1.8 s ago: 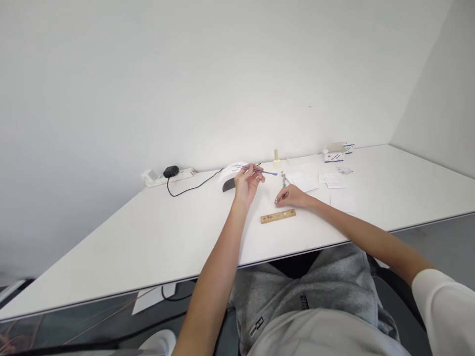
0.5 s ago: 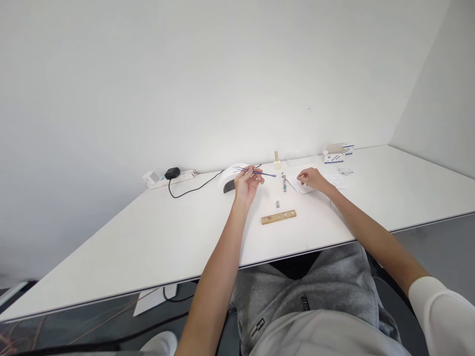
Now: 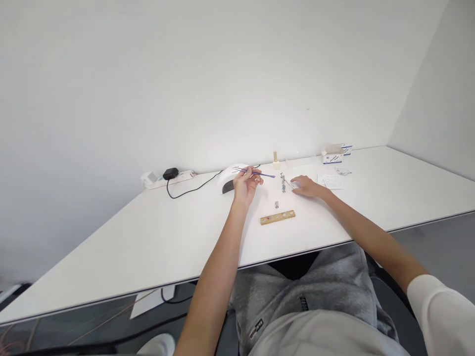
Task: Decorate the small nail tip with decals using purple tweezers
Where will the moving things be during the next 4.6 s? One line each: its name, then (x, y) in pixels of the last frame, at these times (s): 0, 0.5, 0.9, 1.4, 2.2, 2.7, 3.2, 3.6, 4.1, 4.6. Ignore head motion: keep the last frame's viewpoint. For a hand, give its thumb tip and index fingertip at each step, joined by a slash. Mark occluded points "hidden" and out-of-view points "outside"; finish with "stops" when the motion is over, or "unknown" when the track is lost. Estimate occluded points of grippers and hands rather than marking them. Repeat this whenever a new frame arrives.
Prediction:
white decal sheet: (303, 187) (303, 187) (303, 187) (303, 187) (303, 187) (303, 187) (303, 187) (302, 181) (305, 172) (305, 180)
right hand: (294, 190)/(290, 181) (324, 169)/(323, 165) (305, 177)/(302, 170) (302, 183)/(298, 178) (301, 179)/(301, 172) (300, 183)/(303, 174) (298, 186)/(306, 176) (301, 181)/(304, 176) (306, 167)/(309, 171) (306, 174)/(309, 177)

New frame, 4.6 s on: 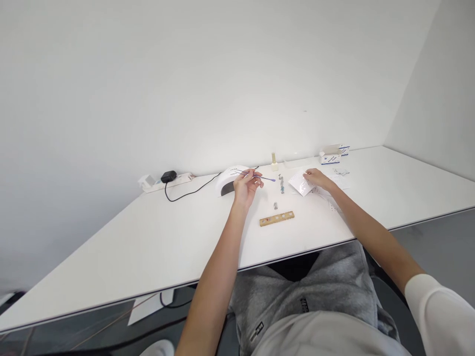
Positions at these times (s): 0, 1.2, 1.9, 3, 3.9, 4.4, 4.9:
purple tweezers: (259, 177) (272, 180) stops
white decal sheet: (302, 182) (284, 174) (283, 176) (280, 176) (281, 181) stops
left hand: (255, 168)/(254, 171) (276, 181)/(277, 183) (273, 181)/(274, 187) (273, 181)/(272, 189) stops
right hand: (304, 175)/(307, 178) (288, 172)/(286, 167) (288, 173)/(285, 169) (284, 176)/(285, 173) (282, 176)/(283, 175) (282, 176)/(282, 175) (282, 176)/(285, 178)

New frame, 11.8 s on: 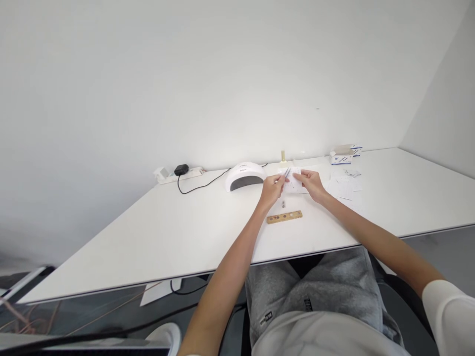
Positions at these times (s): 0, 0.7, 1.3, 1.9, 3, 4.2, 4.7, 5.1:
white decal sheet: (292, 179) (294, 177) (293, 175) (292, 175) (292, 175) (314, 187) stops
right hand: (293, 173)/(292, 174) (297, 170)/(296, 170) (298, 169)/(295, 170) (296, 171)/(294, 171) (296, 171)/(293, 171) (303, 186)/(301, 185) (288, 208)/(285, 203) (283, 207)/(283, 205)

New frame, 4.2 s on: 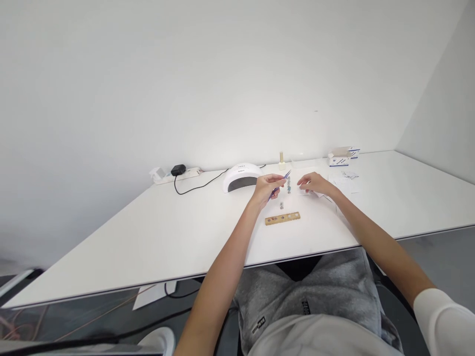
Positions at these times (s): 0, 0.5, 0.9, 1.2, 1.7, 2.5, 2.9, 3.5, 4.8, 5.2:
small nail tip on stand: (282, 206) (282, 206) (281, 205) (282, 200) (296, 177) stops
right hand: (301, 187)/(298, 186) (285, 209)/(282, 205) (280, 209)/(280, 206) (281, 202)/(282, 201) (296, 179)/(297, 178) stops

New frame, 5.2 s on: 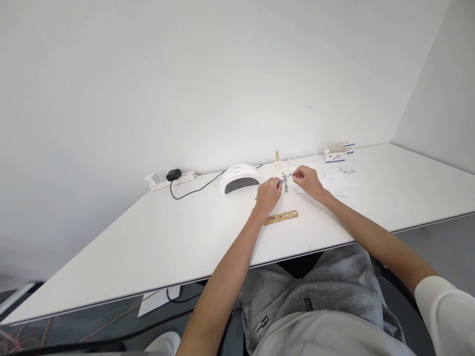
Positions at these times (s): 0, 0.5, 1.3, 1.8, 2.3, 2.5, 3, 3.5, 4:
purple tweezers: (280, 183) (279, 183) (266, 174) stops
small nail tip on stand: (291, 175) (291, 175) (286, 184) stops
left hand: (280, 182)/(282, 185) (279, 182)/(281, 184) (269, 166)/(264, 169) (270, 166)/(266, 171) stops
right hand: (295, 177)/(293, 177) (294, 176)/(293, 177) (288, 183)/(288, 183) stops

